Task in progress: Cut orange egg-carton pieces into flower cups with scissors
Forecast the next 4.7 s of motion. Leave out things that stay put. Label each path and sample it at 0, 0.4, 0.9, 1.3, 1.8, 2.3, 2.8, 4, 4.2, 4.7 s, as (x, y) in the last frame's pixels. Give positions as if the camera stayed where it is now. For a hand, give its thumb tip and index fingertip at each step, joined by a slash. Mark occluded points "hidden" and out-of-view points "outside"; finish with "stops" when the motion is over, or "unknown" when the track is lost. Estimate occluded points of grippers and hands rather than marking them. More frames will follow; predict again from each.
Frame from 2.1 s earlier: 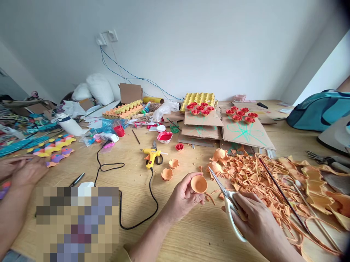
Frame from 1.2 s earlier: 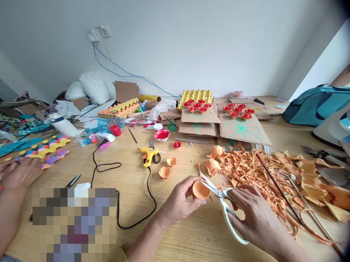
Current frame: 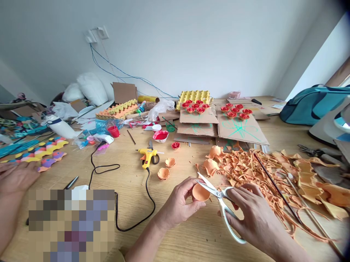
white-handled scissors: (220, 195) (222, 196) (227, 188) (223, 189) (221, 191) (222, 188) (218, 185) (217, 191) stops
round orange egg-carton cup: (201, 192) (201, 193) (199, 188) (191, 181) (191, 179) (190, 182) (186, 178) (188, 180) stops
left hand: (206, 205)/(208, 186) (208, 205)/(208, 187) (206, 200)/(203, 179) (201, 190)/(196, 172) (198, 187)/(194, 169) (198, 189)/(190, 175) (195, 184)/(189, 169) (196, 187)/(192, 172) stops
right hand: (223, 208)/(228, 208) (225, 209)/(233, 214) (226, 199)/(238, 209) (224, 201)/(230, 208) (221, 204)/(226, 208) (224, 199)/(226, 204) (220, 197)/(226, 203) (219, 201)/(226, 208) (220, 201)/(227, 207) (219, 205)/(226, 209)

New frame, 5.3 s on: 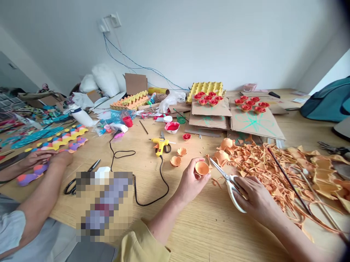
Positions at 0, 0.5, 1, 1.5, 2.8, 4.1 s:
round orange egg-carton cup: (202, 168) (203, 169) (207, 173) (206, 172) (207, 168) (209, 172)
left hand: (210, 174)/(205, 162) (211, 176)/(207, 164) (216, 181)/(212, 165) (214, 180)/(210, 164) (214, 177)/(210, 162) (218, 181)/(211, 167)

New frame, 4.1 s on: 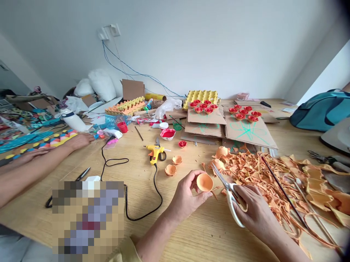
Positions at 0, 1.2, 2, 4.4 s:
white-handled scissors: (227, 187) (222, 192) (228, 188) (234, 184)
left hand: (213, 194)/(206, 177) (212, 190)/(207, 173) (206, 188)/(203, 173) unknown
right hand: (229, 199)/(233, 203) (224, 204)/(229, 207) (228, 199)/(232, 204) (235, 196)/(245, 207)

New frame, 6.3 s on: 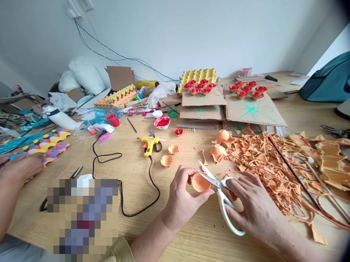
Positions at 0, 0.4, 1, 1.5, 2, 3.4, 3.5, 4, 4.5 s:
white-handled scissors: (219, 186) (220, 185) (221, 186) (223, 187) (228, 188) (225, 188) stops
round orange egg-carton cup: (201, 182) (201, 183) (200, 183) (201, 182) (198, 178) (195, 175) (195, 178) (195, 181) (199, 182)
left hand: (210, 189)/(199, 176) (210, 189)/(201, 176) (210, 189)/(199, 178) (210, 190)/(199, 177) (207, 189)/(200, 170) (202, 187)/(197, 169) (205, 190)/(198, 171) (208, 195)/(197, 174) (209, 197)/(201, 175)
right hand: (222, 200)/(230, 201) (223, 200)/(226, 194) (224, 200)/(234, 202) (226, 200)/(237, 206) (225, 197)/(235, 209) (222, 199)/(229, 208) (223, 200)/(231, 210) (223, 201)/(229, 207) (226, 202)/(234, 206)

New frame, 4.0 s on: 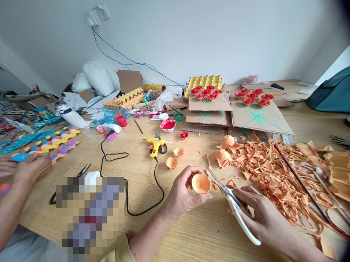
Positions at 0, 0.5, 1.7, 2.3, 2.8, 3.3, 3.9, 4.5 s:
white-handled scissors: (228, 194) (229, 194) (230, 188) (228, 188) (227, 188) (228, 188) (224, 196) (222, 189)
round orange egg-carton cup: (201, 183) (204, 186) (197, 173) (193, 173) (193, 173) (192, 170) (188, 165) (189, 166)
left hand: (213, 199)/(203, 178) (215, 201)/(206, 178) (199, 182)/(197, 167) (197, 182)/(192, 168) (194, 180)/(193, 168) (191, 178)/(192, 166) (186, 172)/(188, 174) (187, 172)/(188, 174)
right hand: (228, 206)/(234, 213) (231, 207)/(239, 212) (234, 200)/(239, 206) (232, 200)/(241, 207) (232, 201)/(241, 207) (232, 200)/(240, 205) (225, 205)/(236, 212) (225, 196)/(236, 204)

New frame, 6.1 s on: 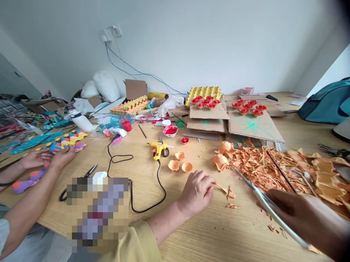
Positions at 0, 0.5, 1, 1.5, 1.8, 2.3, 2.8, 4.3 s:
white-handled scissors: (261, 196) (253, 175) (268, 171) (252, 173) (252, 174) (236, 170) (244, 171) (242, 177)
jagged orange egg-carton piece: (220, 162) (220, 162) (223, 160) (226, 175) (221, 175) (216, 176) (210, 176) (218, 179)
left hand: (210, 187)/(216, 186) (241, 200)/(243, 195) (224, 167)/(225, 154) (235, 180)/(225, 171) (229, 178)/(221, 171) (211, 173)/(213, 166) (206, 170)/(215, 171) (219, 184)/(222, 173)
right hand: (257, 205)/(274, 217) (253, 184)/(263, 194) (263, 181)/(268, 190) (239, 186)/(241, 180) (242, 186)/(245, 182) (242, 180)/(242, 181) (246, 184)/(250, 186) (244, 189)/(248, 190)

